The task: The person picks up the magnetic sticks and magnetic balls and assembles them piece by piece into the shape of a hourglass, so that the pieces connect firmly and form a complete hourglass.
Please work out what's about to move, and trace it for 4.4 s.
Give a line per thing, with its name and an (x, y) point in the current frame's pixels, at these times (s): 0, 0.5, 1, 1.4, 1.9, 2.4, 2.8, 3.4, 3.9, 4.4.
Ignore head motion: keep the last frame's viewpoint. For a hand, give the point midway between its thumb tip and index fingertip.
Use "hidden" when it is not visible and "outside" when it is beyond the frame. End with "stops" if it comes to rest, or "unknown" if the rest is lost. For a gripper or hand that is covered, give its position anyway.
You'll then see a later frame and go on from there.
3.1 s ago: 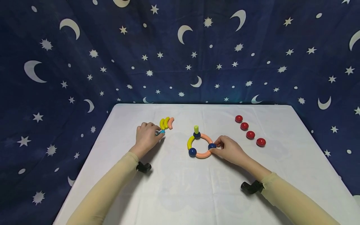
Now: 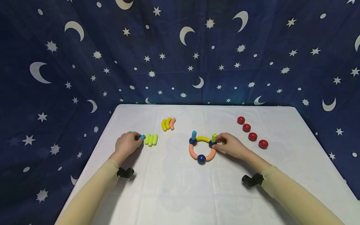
blue magnetic stick: (142, 137) (150, 136) (194, 151) (196, 152) (195, 152) (189, 148) stops
left hand: (142, 139) (152, 139) (195, 152) (197, 153) (197, 160) (192, 156) stops

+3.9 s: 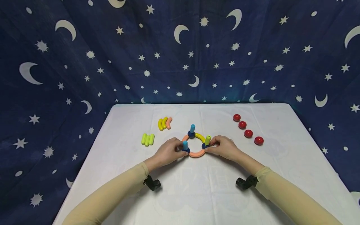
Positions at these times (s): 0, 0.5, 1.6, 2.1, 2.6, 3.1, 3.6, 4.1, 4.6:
red magnetic ball: (259, 141) (259, 141) (258, 141) (260, 137) (202, 136) (189, 139) (188, 139) (191, 138) (195, 140)
left hand: (188, 153) (187, 152) (189, 145) (188, 145) (189, 147) (189, 147) (188, 147) (190, 146) (192, 147)
right hand: (209, 148) (209, 147) (262, 140) (262, 136) (204, 136) (191, 140) (206, 138) (201, 143) (201, 143)

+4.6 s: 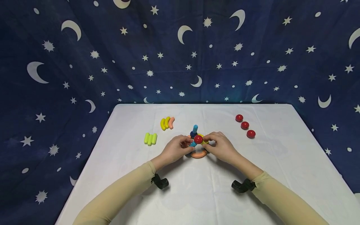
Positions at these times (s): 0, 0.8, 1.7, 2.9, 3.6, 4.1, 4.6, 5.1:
blue magnetic stick: (195, 129) (196, 127) (204, 143) (199, 143) stops
blue magnetic stick: (193, 144) (185, 140) hidden hidden hidden hidden hidden hidden
red magnetic ball: (198, 139) (191, 136) (187, 137) (193, 138) stops
left hand: (195, 146) (184, 142) (187, 139) (194, 140) stops
right hand: (204, 143) (202, 133) (205, 145) stops

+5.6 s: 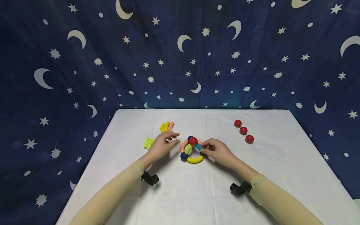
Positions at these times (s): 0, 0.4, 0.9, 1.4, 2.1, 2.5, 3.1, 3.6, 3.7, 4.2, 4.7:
lime green magnetic stick: (147, 142) (147, 143) (147, 143) (146, 142) (145, 136) (158, 129) (189, 132) (190, 133) (190, 133) (190, 133) (188, 137)
left hand: (180, 138) (161, 134) (144, 142) (143, 144) (144, 139) (160, 131) (190, 134) (192, 135) (192, 136) (194, 144) (195, 142)

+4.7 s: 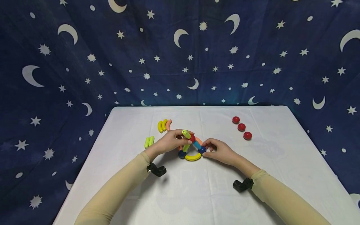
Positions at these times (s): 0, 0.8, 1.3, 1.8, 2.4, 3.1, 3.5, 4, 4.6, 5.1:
blue magnetic stick: (197, 145) (197, 145) (197, 145) (197, 145) (193, 149) (191, 146) stops
lime green magnetic stick: (186, 134) (186, 133) (186, 132) (185, 132) (192, 129) (196, 127) stops
lime green magnetic stick: (147, 142) (147, 142) (147, 142) (147, 142) (147, 142) (147, 142) (147, 142) (145, 142) (178, 129) (187, 132)
left hand: (193, 140) (192, 139) (191, 138) (177, 148) (182, 143) (174, 135) (146, 140) (144, 145) (179, 130) (188, 133)

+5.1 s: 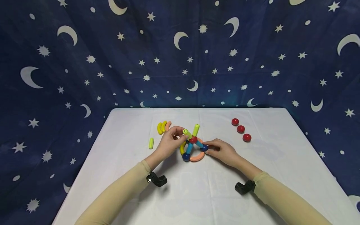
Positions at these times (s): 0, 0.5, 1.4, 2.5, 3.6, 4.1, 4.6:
left hand: (188, 135) (193, 140) (195, 139) (179, 133) (156, 127) stops
right hand: (205, 148) (206, 148) (219, 143) (232, 144) (228, 148) stops

